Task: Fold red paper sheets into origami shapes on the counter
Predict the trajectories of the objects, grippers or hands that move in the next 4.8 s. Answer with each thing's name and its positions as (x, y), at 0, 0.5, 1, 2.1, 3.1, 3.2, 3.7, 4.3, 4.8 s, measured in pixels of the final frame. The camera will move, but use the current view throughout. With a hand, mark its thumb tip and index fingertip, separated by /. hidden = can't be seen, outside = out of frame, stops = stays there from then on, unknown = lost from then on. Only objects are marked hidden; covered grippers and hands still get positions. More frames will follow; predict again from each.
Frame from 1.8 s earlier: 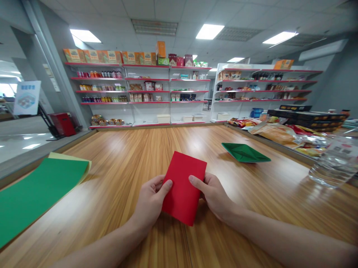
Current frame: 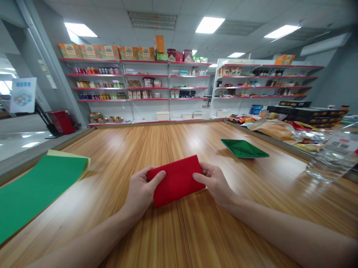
right hand: (192, 172)/(188, 168) (194, 166)/(188, 167) (194, 166)/(188, 167) (200, 164)/(193, 171) (200, 164)/(195, 175) (200, 164)/(196, 177) (199, 165)/(193, 174) stops

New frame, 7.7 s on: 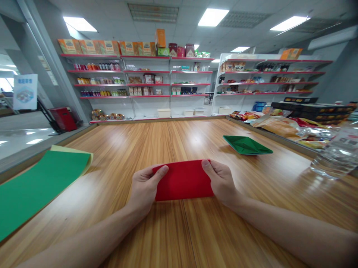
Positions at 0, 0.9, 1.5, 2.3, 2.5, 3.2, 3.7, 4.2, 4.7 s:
folded red paper sheet: (182, 179) (182, 211) (180, 182) (186, 182) (184, 194) (188, 203) (188, 209) (188, 208) (183, 201)
left hand: (167, 167)/(168, 166) (181, 189)/(179, 202) (174, 169)/(176, 172) (176, 172)/(181, 179) (178, 169)/(179, 178) (181, 175)/(182, 185) (180, 171)/(181, 186) (174, 168)/(177, 183) (170, 165)/(172, 179)
right hand: (203, 161)/(200, 174) (196, 171)/(201, 189) (198, 159)/(192, 165) (196, 165)/(190, 164) (193, 171)/(188, 173) (193, 172)/(188, 175) (191, 177)/(186, 182) (188, 175)/(183, 179) (186, 170)/(182, 180)

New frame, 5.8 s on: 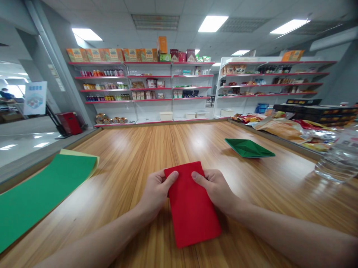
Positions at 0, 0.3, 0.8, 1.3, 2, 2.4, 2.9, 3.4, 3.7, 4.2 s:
folded red paper sheet: (191, 203) (187, 204) (187, 215) (186, 211) (188, 236) (189, 232) (186, 222) (189, 218) (189, 218) (187, 214)
left hand: (178, 171)/(183, 174) (177, 171)/(181, 172) (182, 177)/(185, 178) (178, 174)/(180, 176) (184, 188)/(177, 205) (183, 180)/(176, 197) (179, 176)/(175, 192) (178, 175)/(173, 191) (177, 174)/(170, 192) (174, 172)/(171, 188)
right hand: (192, 173)/(191, 185) (195, 169)/(195, 188) (198, 166)/(203, 187) (195, 172)/(198, 194) (186, 199)/(205, 217) (184, 192)/(198, 212) (184, 196)/(191, 214) (191, 197)/(199, 210) (199, 201)/(203, 211) (203, 202)/(204, 214)

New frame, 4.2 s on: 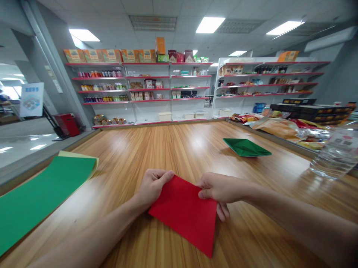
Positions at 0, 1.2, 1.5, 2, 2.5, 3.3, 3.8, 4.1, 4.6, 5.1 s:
folded red paper sheet: (186, 212) (170, 179) (171, 188) (174, 196) (182, 200) (179, 190) (178, 179) stops
left hand: (173, 172)/(171, 188) (165, 164)/(168, 170) (163, 161)/(165, 179) (163, 163)/(167, 179) (188, 203)/(191, 182) (147, 152)/(153, 161) (180, 193)/(190, 176) (180, 204)/(190, 182) (179, 198)/(188, 181) (178, 194)/(187, 179)
right hand: (202, 200)/(202, 212) (183, 194)/(195, 212) (177, 220)/(197, 240) (180, 194)/(193, 221) (189, 195)/(200, 202) (188, 186)/(191, 183) (191, 181)/(186, 181) (195, 188)/(186, 186) (193, 184)/(183, 180) (191, 181)/(184, 175)

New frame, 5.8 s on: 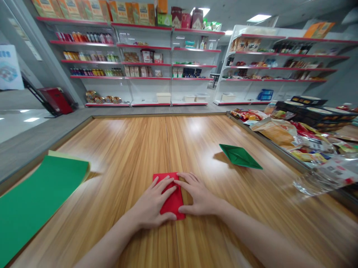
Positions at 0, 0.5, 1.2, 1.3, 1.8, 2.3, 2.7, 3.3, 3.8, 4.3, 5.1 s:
folded red paper sheet: (169, 196) (169, 196) (169, 196) (169, 196) (169, 196) (169, 196) (169, 196) (169, 196) (169, 196) (169, 196) (177, 195)
left hand: (174, 215)/(179, 188) (176, 218)/(180, 187) (106, 162)/(126, 153) (111, 160)/(127, 151) (126, 152)/(135, 141) (144, 148)/(141, 143) (139, 142)/(138, 138) (122, 131)/(119, 131) (145, 137)/(143, 130) (163, 177)/(159, 160) (168, 204)/(166, 175)
right hand: (180, 213)/(173, 181) (183, 214)/(173, 182) (208, 152)/(195, 151) (212, 150)/(197, 145) (219, 153)/(201, 144) (209, 149)/(207, 143) (202, 145)/(199, 141) (186, 131)/(181, 141) (182, 137)/(187, 128) (188, 161)/(190, 148) (182, 184)/(178, 173)

